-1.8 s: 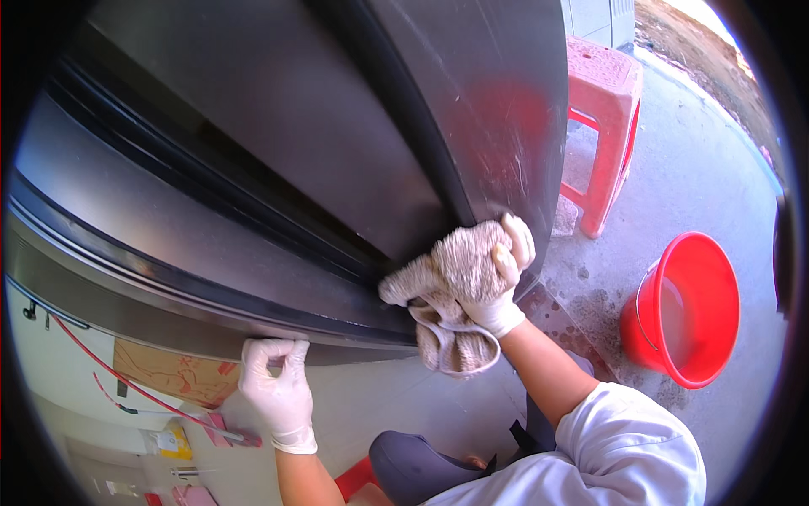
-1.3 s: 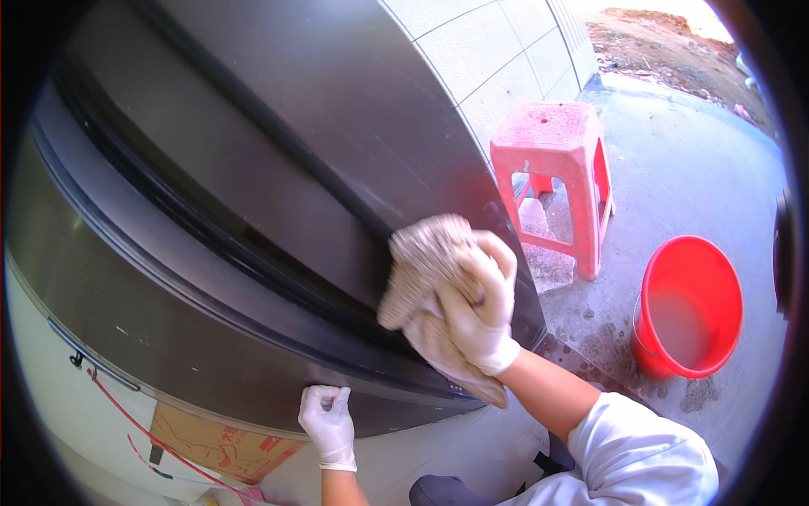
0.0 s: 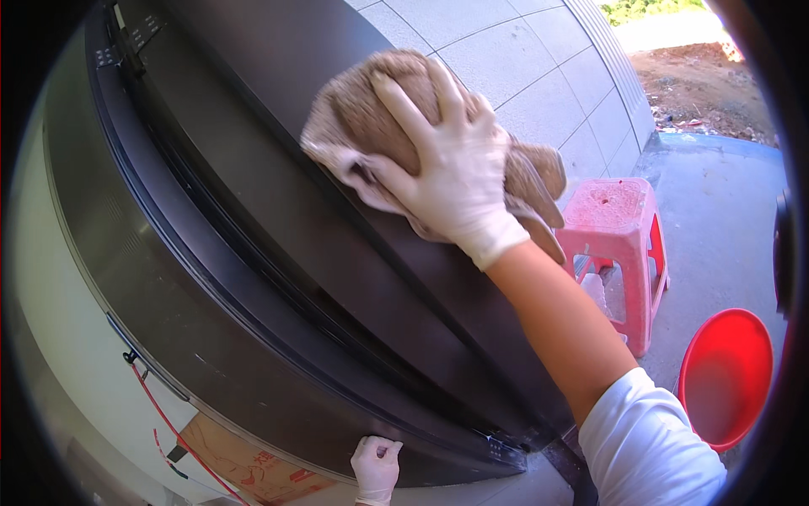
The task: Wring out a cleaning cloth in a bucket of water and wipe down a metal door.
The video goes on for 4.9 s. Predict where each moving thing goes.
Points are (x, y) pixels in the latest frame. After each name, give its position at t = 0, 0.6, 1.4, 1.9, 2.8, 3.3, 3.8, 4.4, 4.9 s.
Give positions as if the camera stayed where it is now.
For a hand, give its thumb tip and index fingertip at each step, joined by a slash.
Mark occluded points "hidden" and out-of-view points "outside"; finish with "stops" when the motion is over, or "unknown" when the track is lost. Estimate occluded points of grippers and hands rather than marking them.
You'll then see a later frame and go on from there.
beige cleaning cloth: (402, 145) (339, 114) (563, 418) (547, 438) (534, 442) (549, 428) (552, 436) (541, 433) (557, 401)
left hand: (400, 444)/(390, 448) (403, 446)/(393, 450) (371, 454)/(363, 454) (368, 453)/(360, 454) (360, 452)/(353, 452) stops
right hand: (382, 161)/(383, 91) (273, 87)/(277, 18) (577, 397)/(594, 395) (578, 407)/(582, 412) (559, 414)/(573, 412) (558, 415)/(572, 410) (569, 410)/(579, 411) (566, 406)/(576, 405) (547, 406)/(565, 393)

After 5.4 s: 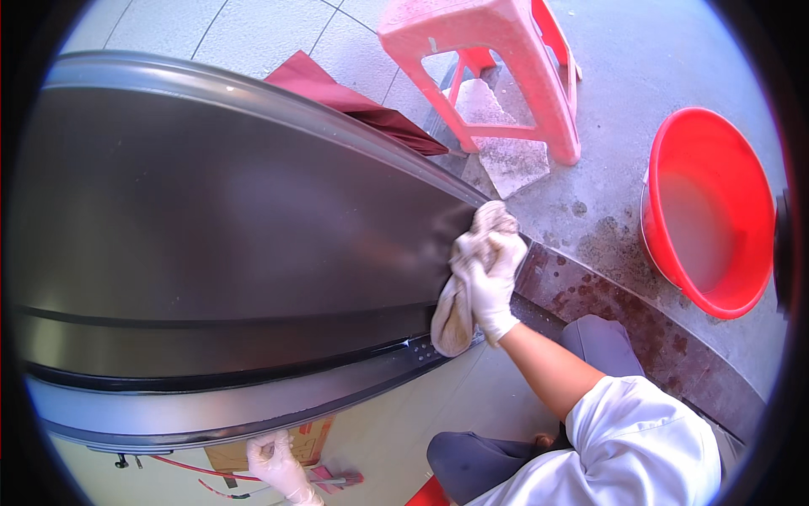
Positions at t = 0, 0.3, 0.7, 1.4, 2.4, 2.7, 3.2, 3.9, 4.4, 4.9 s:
beige cleaning cloth: (466, 269) (479, 255) (451, 279) (464, 328) (435, 356) (279, 390) (365, 375) hidden (79, 449) hidden
left hand: (280, 429)/(274, 436) (283, 430)/(276, 436) (278, 431)/(271, 437) (281, 434)/(274, 440) (298, 415)/(291, 423) (291, 414)/(288, 421) (297, 404)/(292, 413) (332, 406)/(339, 404) (362, 504)/(374, 482) unknown
right hand: (471, 256)/(492, 236) (473, 257)/(495, 234) (436, 301)/(466, 272) (482, 293)/(463, 297) (431, 366)/(432, 337) (312, 424)/(274, 396) (376, 393)/(348, 355) unknown

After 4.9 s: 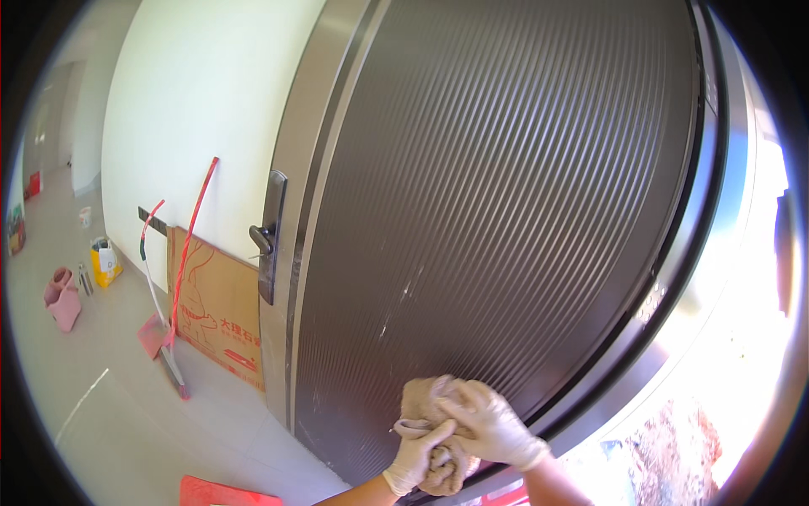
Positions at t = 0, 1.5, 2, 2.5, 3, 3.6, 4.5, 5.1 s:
beige cleaning cloth: (434, 424) (339, 348) (374, 234) (362, 329) (355, 403) (399, 374) (390, 450) (350, 263)
dark ribbed metal door: (474, 228) (441, 257) (478, 298) (451, 272) (424, 297) (428, 311) (430, 341) (459, 292)
left hand: (446, 424)/(449, 420) (364, 348)/(365, 343) (417, 236)/(388, 204) (381, 341)/(360, 327) (384, 402)/(382, 392) (426, 386)/(412, 364) (402, 452)/(391, 435) (360, 273)/(327, 255)
right hand: (452, 437)/(442, 405) (661, 307)/(675, 304) (645, 299)/(665, 296) (642, 298)/(660, 295) (639, 295)/(655, 296) (637, 297)/(657, 295) (653, 313)/(655, 303) (657, 319)/(672, 318)

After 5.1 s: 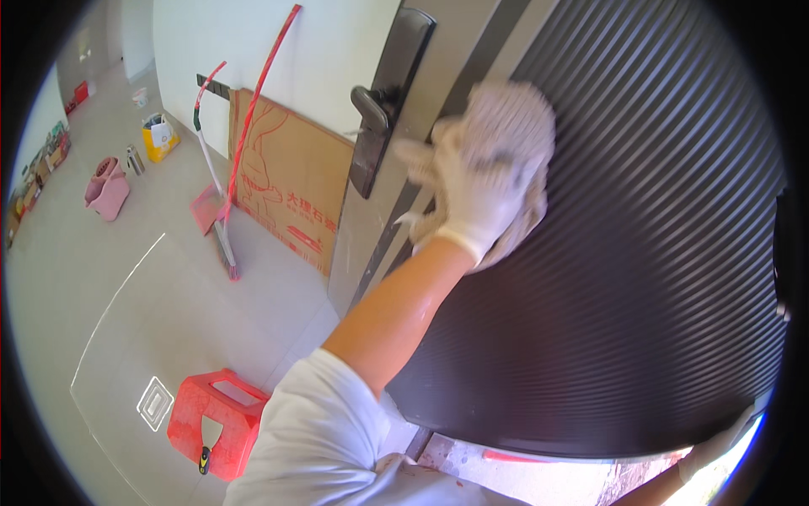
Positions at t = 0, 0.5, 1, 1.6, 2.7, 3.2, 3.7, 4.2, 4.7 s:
beige cleaning cloth: (493, 158) (410, 166) (376, 225) (452, 212) (418, 55) (331, 83) (461, 40) outside (434, 115)
dark ribbed metal door: (594, 234) hidden hidden (584, 108) (566, 10) outside (584, 31) (600, 31) (583, 11)
left hand: (504, 177)/(460, 137) (448, 181)/(415, 141) (396, 222)/(383, 223) (401, 220)/(420, 226) (324, 104)/(331, 110) (330, 69)/(365, 86) (456, 44)/(474, 31) outside (438, 95)/(458, 104)

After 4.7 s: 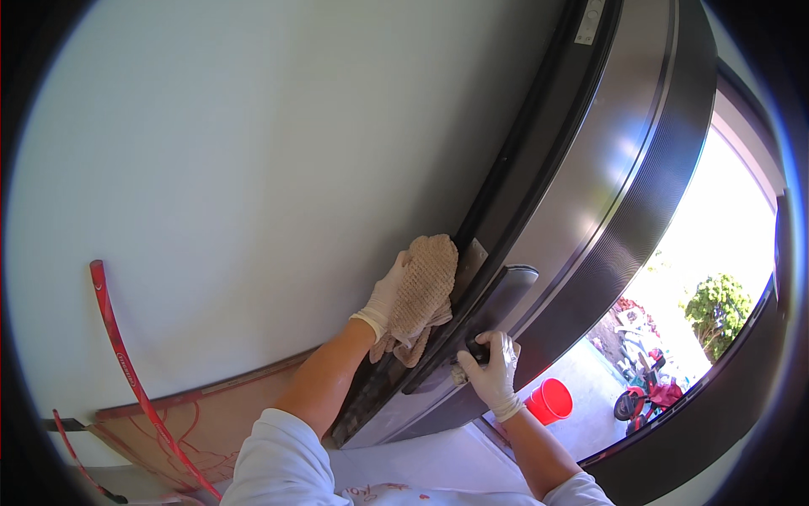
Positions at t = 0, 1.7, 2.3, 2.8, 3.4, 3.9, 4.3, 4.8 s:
beige cleaning cloth: (423, 291) (421, 331) (485, 279) (435, 325) (397, 372) (404, 308) (490, 171) (507, 85)
dark ribbed metal door: (600, 228) (589, 237) (591, 236) (586, 237) (596, 235) (609, 222) (635, 191) (616, 179)
left hand: (419, 274)/(417, 262) (422, 349)/(418, 319) (491, 283)/(469, 242) (452, 317)/(454, 302) (423, 366)/(419, 337) (436, 305)/(435, 277) (529, 178)/(531, 134) (534, 59)/(526, 36)
right hand: (461, 357)/(482, 343) (467, 372)/(488, 342) (468, 368)/(491, 350) (472, 368)/(495, 347) (474, 368)/(498, 348) (470, 366)/(496, 349) (470, 369)/(492, 352) (456, 367)/(476, 347)

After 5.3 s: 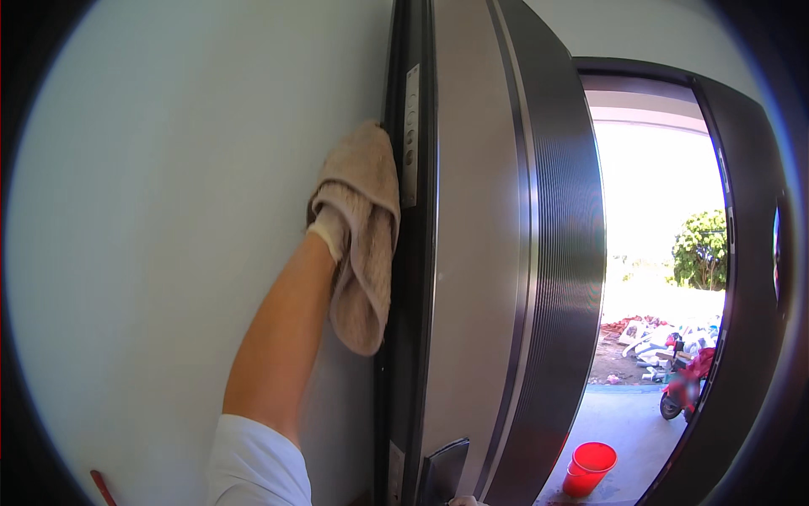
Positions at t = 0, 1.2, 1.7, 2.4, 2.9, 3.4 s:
beige cleaning cloth: (360, 221) (467, 123) (421, 476) (380, 290) outside outside
dark ribbed metal door: (525, 278) (508, 293) (503, 301) (523, 401) (528, 408) (473, 503)
left hand: (361, 174)/(353, 147) (471, 108)/(460, 69) (412, 473)/(409, 448) (339, 216)/(334, 203) (381, 505)/(373, 489) outside
right hand: outside outside outside outside outside outside/(503, 500)

